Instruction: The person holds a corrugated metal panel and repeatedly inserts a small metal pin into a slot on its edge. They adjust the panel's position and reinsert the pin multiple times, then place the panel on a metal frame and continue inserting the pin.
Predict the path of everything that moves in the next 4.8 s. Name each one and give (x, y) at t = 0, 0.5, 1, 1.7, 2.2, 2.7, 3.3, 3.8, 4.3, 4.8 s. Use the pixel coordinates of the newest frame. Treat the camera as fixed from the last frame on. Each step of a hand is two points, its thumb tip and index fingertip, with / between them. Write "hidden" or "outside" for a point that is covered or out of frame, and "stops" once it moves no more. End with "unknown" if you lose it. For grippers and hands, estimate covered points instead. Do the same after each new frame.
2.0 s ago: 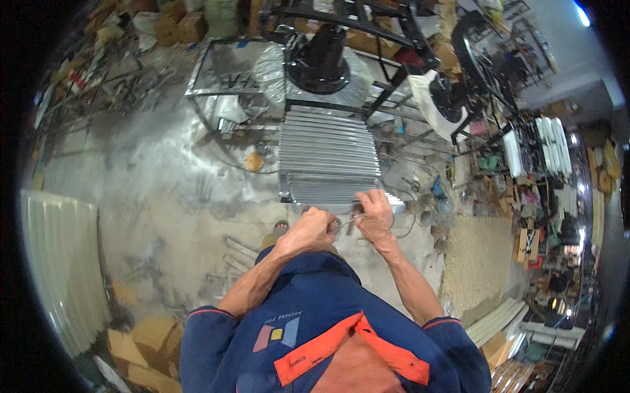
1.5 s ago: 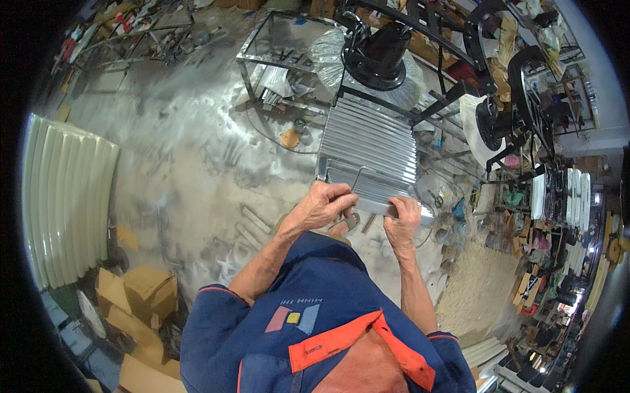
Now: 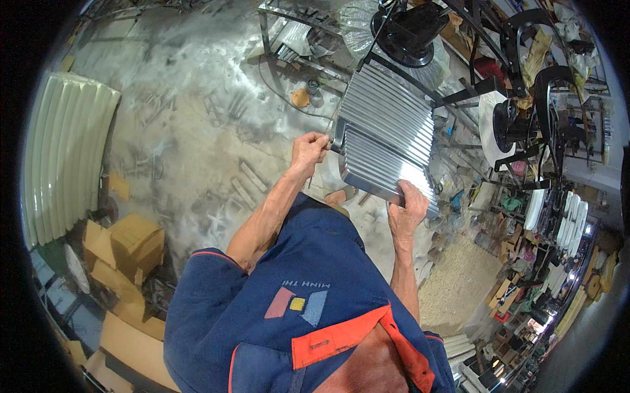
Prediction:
metal hex key: (326, 135) (328, 137) (326, 135) (326, 138) (331, 117) (322, 143) (327, 124) (335, 132) (313, 135) (341, 106)
left hand: (328, 137)/(329, 142) (330, 133)/(328, 143) (329, 135)/(325, 139) (323, 139)/(321, 139) (326, 128)/(331, 122) (318, 148)/(318, 140) (324, 118)/(324, 120) (339, 116)/(338, 122) (312, 144)/(309, 143) (355, 87)/(349, 92)

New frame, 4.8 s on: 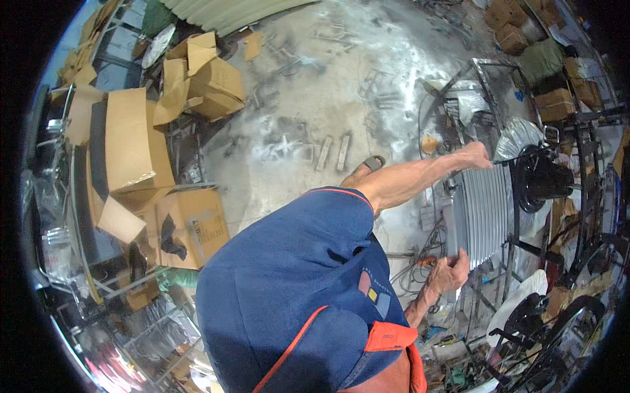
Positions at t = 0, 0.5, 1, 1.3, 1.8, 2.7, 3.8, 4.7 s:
metal hex key: (467, 167) (439, 172) (442, 167) (471, 166) (428, 176) (461, 167) (463, 167) (435, 171)
left hand: (487, 164)/(479, 165) (434, 177)/(440, 163) (437, 164)/(435, 166) (493, 162)/(484, 167) (420, 176)/(428, 169) (489, 161)/(487, 163) (489, 162)/(485, 165) (438, 168)/(435, 171)

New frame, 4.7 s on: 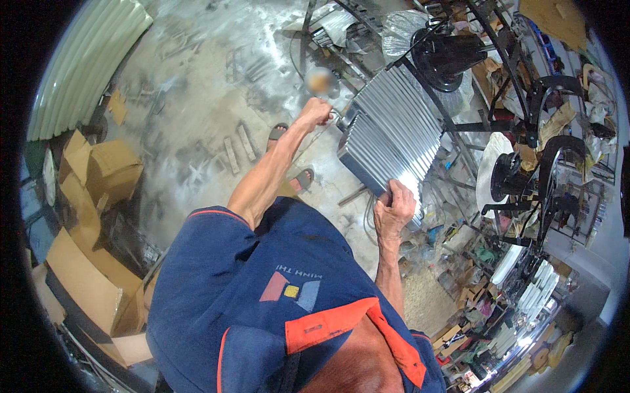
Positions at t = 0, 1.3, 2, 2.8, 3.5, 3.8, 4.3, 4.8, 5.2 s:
ribbed metal footrest panel: (377, 159) (376, 165) (377, 169) (379, 173) (398, 171) (398, 171) (394, 166) (394, 174) (383, 152)
metal hex key: (332, 115) (325, 121) (351, 101) (327, 84) (397, 160) (425, 214) (427, 242) (433, 226) (420, 226)
left hand: (332, 110)/(332, 114) (323, 116)/(323, 120) (367, 84)/(361, 85) (329, 75)/(329, 80) (394, 167)/(393, 164) (378, 177)/(404, 160) (367, 148)/(382, 144) (367, 150)/(384, 149) (384, 124)/(385, 108)
right hand: (390, 196)/(393, 182) (385, 199)/(391, 183) (383, 202)/(389, 183) (373, 203)/(383, 187) (388, 187)/(404, 168) (419, 219)/(421, 210) (420, 244)/(424, 241) (421, 232)/(428, 226) (415, 234)/(420, 228)

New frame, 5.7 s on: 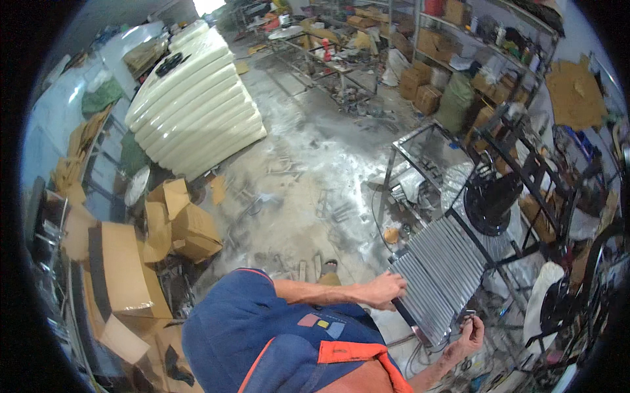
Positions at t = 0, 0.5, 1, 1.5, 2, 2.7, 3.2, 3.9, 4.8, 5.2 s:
ribbed metal footrest panel: (425, 300) (414, 265) stops
metal hex key: (467, 314) (356, 209) (286, 160) (302, 113) (327, 84) (338, 63) (349, 77) (348, 78) hidden hidden
left hand: (393, 309)/(402, 296) (349, 211)/(354, 211) (278, 155)/(282, 160) (285, 161)/(286, 165) (283, 182)/(283, 190) (286, 111)/(289, 114) (307, 129)/(306, 134) (325, 121)/(324, 128) (332, 114)/(333, 122) (339, 111)/(341, 118)
right hand: (469, 322)/(472, 316) (360, 214)/(360, 211) (293, 164)/(293, 164) (307, 114)/(307, 116) (328, 87)/(330, 87) (337, 67)/(337, 68) (350, 79)/(350, 81) (345, 79)/(346, 81) (348, 73)/(350, 75) (345, 70)/(352, 74)

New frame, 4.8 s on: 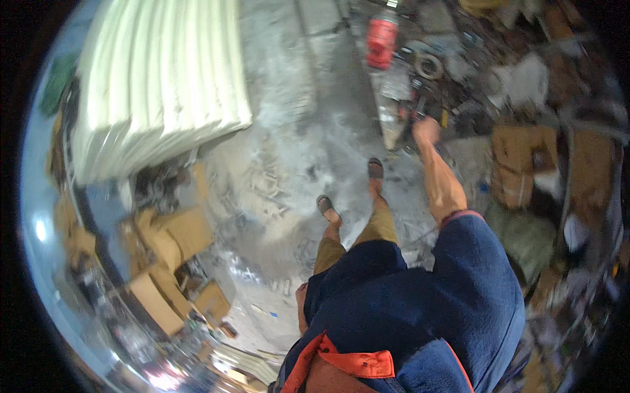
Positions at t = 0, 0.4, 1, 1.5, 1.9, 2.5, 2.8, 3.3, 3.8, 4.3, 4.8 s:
metal hex key: hidden hidden (320, 146) (267, 286) (256, 303) (251, 315) (242, 324) (241, 332) (259, 368) (281, 380) (308, 378)
left hand: (310, 280)/(311, 281) (323, 276)/(323, 277) (310, 255)/(315, 254) (264, 304)/(266, 295) (260, 313)/(261, 310) (281, 342)/(287, 337) (286, 376)/(294, 372) (287, 379)/(304, 382) stops
right hand: (420, 121)/(421, 124) (419, 106)/(431, 113) (334, 154)/(342, 157) (263, 281)/(264, 279) (252, 298)/(253, 295) (244, 311)/(244, 308) (238, 322)/(237, 319) (237, 331)/(236, 328) (254, 365)/(253, 363) (282, 380)/(281, 379) (305, 378)/(304, 376)

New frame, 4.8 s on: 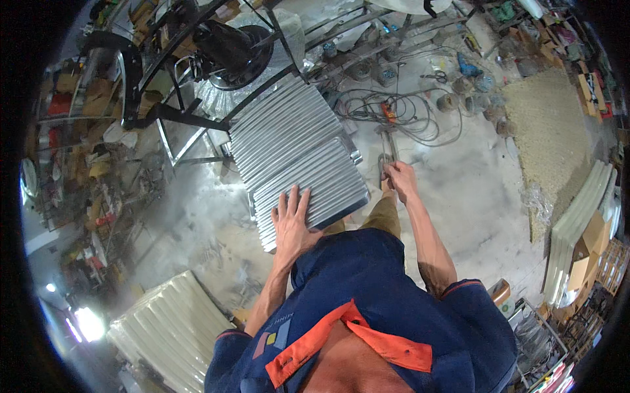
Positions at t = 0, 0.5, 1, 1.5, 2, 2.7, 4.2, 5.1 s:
ribbed metal footrest panel: (309, 196) (301, 208) (300, 210) (301, 215) (307, 212) (302, 211) (307, 204) (310, 192)
metal hex key: (384, 159) (368, 141) (380, 160) hidden hidden (453, 106) hidden hidden
left hand: (316, 233)/(305, 191) (318, 252)/(297, 203) (315, 251)/(298, 203) (321, 253)/(298, 206) (326, 246)/(300, 203) (320, 243)/(292, 198) (322, 244)/(304, 192) (336, 222)/(314, 179)
right hand: (385, 167)/(384, 173) (371, 143)/(373, 149) (373, 147)/(374, 148) (397, 222)/(397, 224) (399, 229)/(396, 236) (451, 109)/(449, 114) (330, 155)/(339, 143) (334, 139)/(349, 132)

